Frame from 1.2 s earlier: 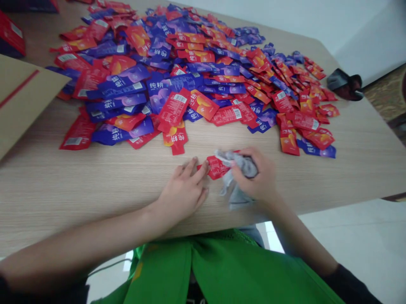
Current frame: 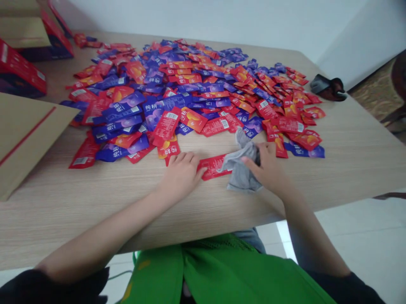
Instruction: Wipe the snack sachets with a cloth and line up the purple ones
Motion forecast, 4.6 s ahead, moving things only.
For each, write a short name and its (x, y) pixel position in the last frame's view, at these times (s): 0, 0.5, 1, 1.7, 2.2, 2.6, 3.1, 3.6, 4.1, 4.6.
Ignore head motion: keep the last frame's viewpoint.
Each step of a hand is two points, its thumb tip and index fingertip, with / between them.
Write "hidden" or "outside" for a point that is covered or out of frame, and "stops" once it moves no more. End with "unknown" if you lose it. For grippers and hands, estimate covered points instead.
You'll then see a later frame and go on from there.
grey cloth: (243, 165) (245, 166) (240, 171) (224, 162) (201, 171) (225, 154) (233, 166) (239, 163) (253, 156) (253, 156)
red and orange snack sachet: (216, 167) (220, 163) (211, 169) (206, 171) (203, 178) (207, 171) (210, 171) (211, 169) (208, 166) (189, 52)
left hand: (205, 168)/(199, 165) (203, 168)/(208, 166) (198, 196)/(204, 181) (200, 199)/(199, 178) (200, 201)/(198, 181) (200, 201)/(200, 180) (197, 199)/(199, 179) (193, 194)/(198, 178) (204, 177)/(202, 162) (179, 55)/(187, 51)
right hand: (244, 159)/(252, 147) (248, 165)/(255, 142) (244, 172)/(237, 157) (226, 164)/(223, 157) (201, 178)/(198, 168) (227, 158)/(221, 150) (238, 166)/(230, 159) (244, 162)/(239, 158) (216, 166)/(213, 162) (202, 62)/(190, 47)

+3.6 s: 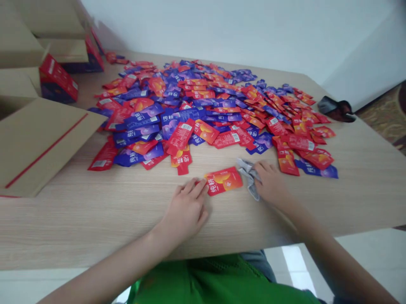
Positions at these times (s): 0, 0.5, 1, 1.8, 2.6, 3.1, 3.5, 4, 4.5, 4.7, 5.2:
grey cloth: (250, 177) (265, 171) (265, 171) (265, 171) (265, 171) (265, 171) (261, 174) (229, 176) (210, 177) (234, 175) (217, 175)
red and orange snack sachet: (223, 181) (220, 178) (207, 72) (211, 86) stops
red and orange snack sachet: (300, 144) (300, 144) (300, 144) (288, 136) (270, 148) (215, 181) (219, 181) (214, 184) (207, 189) (215, 183) (207, 186)
left hand: (203, 206)/(209, 189) (214, 188)/(213, 173) (199, 74)/(206, 72) (261, 110)/(259, 115) (263, 144)/(249, 149) (198, 179)/(196, 171) (203, 207)/(209, 188) (202, 205)/(208, 189) (201, 207)/(203, 198) (199, 205)/(209, 192) (201, 209)/(207, 197)
right hand: (255, 176)/(250, 172) (227, 178)/(224, 174) (218, 81)/(208, 69) (293, 133)/(286, 129) (274, 139)/(270, 144) (218, 165)/(219, 162) (261, 171)/(254, 164) (219, 178)/(215, 174) (205, 182)/(200, 181) (227, 175)/(224, 174) (207, 180)/(204, 180)

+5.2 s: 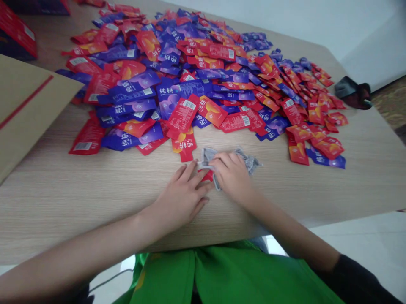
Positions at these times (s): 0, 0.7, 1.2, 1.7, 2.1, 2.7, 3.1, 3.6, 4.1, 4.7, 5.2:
grey cloth: (225, 163) (241, 164) (242, 168) (252, 157) (261, 164) (264, 174) (254, 180) (259, 172) (252, 160) (263, 162) (220, 158)
red and orange snack sachet: (212, 174) (221, 170) (223, 166) (225, 161) (227, 163) (226, 158) (226, 166) (221, 172) (222, 178) (227, 167) (227, 160)
left hand: (207, 199)/(213, 185) (204, 200)/(215, 182) (199, 200)/(215, 179) (205, 196)/(217, 181) (223, 157)/(240, 153) (236, 170)/(233, 150) (222, 174)/(225, 159) (218, 163)/(214, 156) (222, 167)/(226, 166) (219, 178)/(207, 163) (205, 183)/(209, 171)
right hand: (213, 168)/(209, 168) (231, 165)/(229, 164) (234, 171)/(229, 171) (241, 154)/(235, 149) (265, 157)/(260, 153) (265, 167)/(258, 163) (252, 174)/(247, 172) (260, 163)/(257, 162) (251, 152)/(244, 149) (268, 150)/(262, 147) (212, 166)/(207, 155)

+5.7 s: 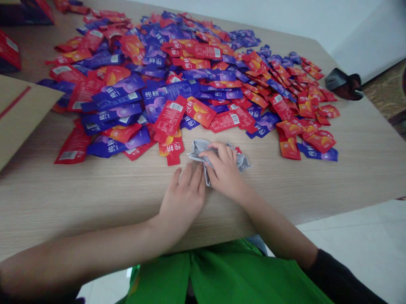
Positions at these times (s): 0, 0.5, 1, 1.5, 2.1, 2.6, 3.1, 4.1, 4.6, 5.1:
grey cloth: (214, 157) (216, 156) (246, 158) (218, 158) (260, 154) (260, 154) (260, 154) (260, 154) (260, 154) (256, 154)
red and orange snack sachet: (222, 160) (222, 161) (227, 164) (226, 161) (229, 163) (218, 35) (215, 49) hidden hidden hidden
red and orange snack sachet: (290, 128) (290, 128) (290, 128) (290, 128) (290, 128) hidden hidden (293, 124) (223, 157) (214, 164)
left hand: (200, 187)/(205, 175) (203, 186)/(205, 179) (203, 182)/(208, 171) (206, 180)/(209, 172) (223, 170)/(219, 155) (207, 47)/(212, 43) (214, 59)/(213, 50) (283, 123)/(299, 124) (215, 159)/(215, 162) (195, 181)/(202, 164)
right hand: (208, 164)/(200, 157) (209, 164)/(202, 158) (241, 163)/(235, 152) (216, 165)/(206, 158) (240, 160)/(233, 148) (231, 45)/(222, 50) unknown

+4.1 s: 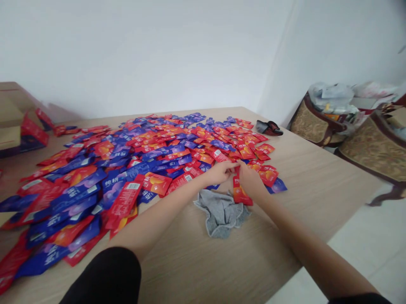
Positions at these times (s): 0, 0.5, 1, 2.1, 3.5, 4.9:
grey cloth: (221, 213) (221, 213) (214, 209) (154, 233) (179, 226) (188, 224)
red and orange snack sachet: (236, 171) (173, 230) (170, 239) (169, 234) (169, 238) (183, 249)
left hand: (228, 174)/(240, 170) (165, 234)/(169, 238) (149, 272)/(159, 243) (147, 277)/(160, 250) (148, 271)/(161, 245) (166, 279)/(177, 253)
right hand: (242, 170)/(237, 162) (197, 234)/(175, 239) (212, 212)/(208, 201) (156, 235)/(152, 230) (177, 238)/(174, 235) (189, 228)/(186, 223)

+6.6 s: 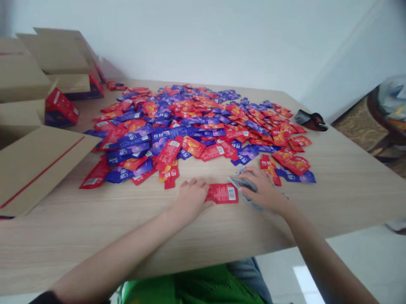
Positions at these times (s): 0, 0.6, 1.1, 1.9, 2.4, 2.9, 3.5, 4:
grey cloth: (249, 186) (244, 172) (244, 172) (244, 172) (244, 172) (246, 180) (210, 183) (201, 186)
red and orange snack sachet: (221, 194) (206, 125) (203, 103) hidden hidden hidden hidden hidden
red and orange snack sachet: (270, 171) (270, 171) (271, 166) (272, 159) (225, 153) (204, 191) (196, 191) (196, 188)
left hand: (210, 201)/(207, 191) (202, 130)/(203, 130) (197, 108)/(197, 108) (259, 162)/(272, 163) (212, 159)/(213, 163) (192, 214)/(199, 198) (191, 211)/(196, 199) (194, 217)/(197, 198)
right hand: (241, 190)/(237, 182) (214, 126)/(207, 125) (214, 110)/(207, 99) (270, 172)/(269, 171) (234, 171)/(220, 162) (244, 187)/(243, 176) (199, 193)/(197, 185) (197, 186)/(193, 184)

